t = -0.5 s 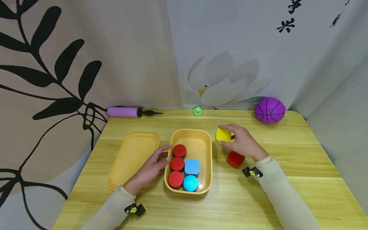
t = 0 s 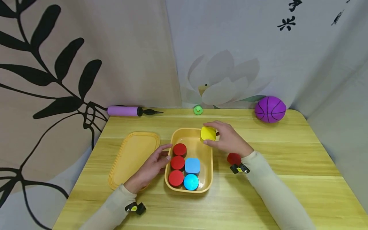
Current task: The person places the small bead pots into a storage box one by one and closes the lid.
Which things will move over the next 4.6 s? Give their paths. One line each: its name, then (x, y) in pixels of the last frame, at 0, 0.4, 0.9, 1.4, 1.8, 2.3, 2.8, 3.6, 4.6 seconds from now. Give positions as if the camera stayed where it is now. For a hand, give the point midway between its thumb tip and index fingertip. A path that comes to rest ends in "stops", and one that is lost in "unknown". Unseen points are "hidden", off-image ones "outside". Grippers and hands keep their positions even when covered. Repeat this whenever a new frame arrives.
yellow square bead pot: (208, 134) (197, 140) (193, 148) (193, 151) stops
right hand: (200, 134) (189, 140) (185, 149) (185, 152) (185, 150) (192, 141) (207, 138) (228, 150) (231, 154)

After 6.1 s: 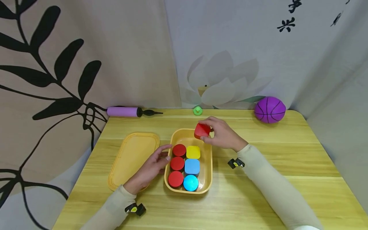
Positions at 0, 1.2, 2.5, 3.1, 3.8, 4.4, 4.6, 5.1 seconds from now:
red square bead pot: (202, 131) (185, 137) stops
yellow storage box lid: (134, 160) (134, 160) (134, 160) (134, 160) (134, 160) (135, 161) (134, 161) (125, 161)
left hand: (168, 151) (168, 151) (166, 150) (140, 155) (112, 158) (112, 161) (112, 161) (102, 162)
right hand: (197, 130) (180, 138) (178, 141) (155, 153) (134, 165) (142, 164) stops

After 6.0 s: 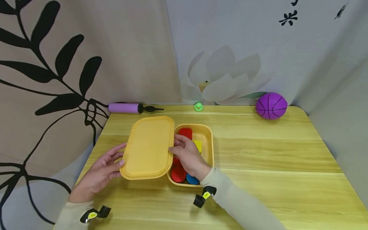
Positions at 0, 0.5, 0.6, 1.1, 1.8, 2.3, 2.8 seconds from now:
yellow storage box lid: (148, 147) (167, 146) (172, 143) (187, 122) (191, 133) (190, 146) (189, 153)
left hand: (123, 152) (141, 149) (146, 149) (165, 145) (165, 121) (167, 126) (169, 131)
right hand: (168, 141) (186, 127) (191, 122) (206, 105) (214, 139) (210, 156) (206, 166)

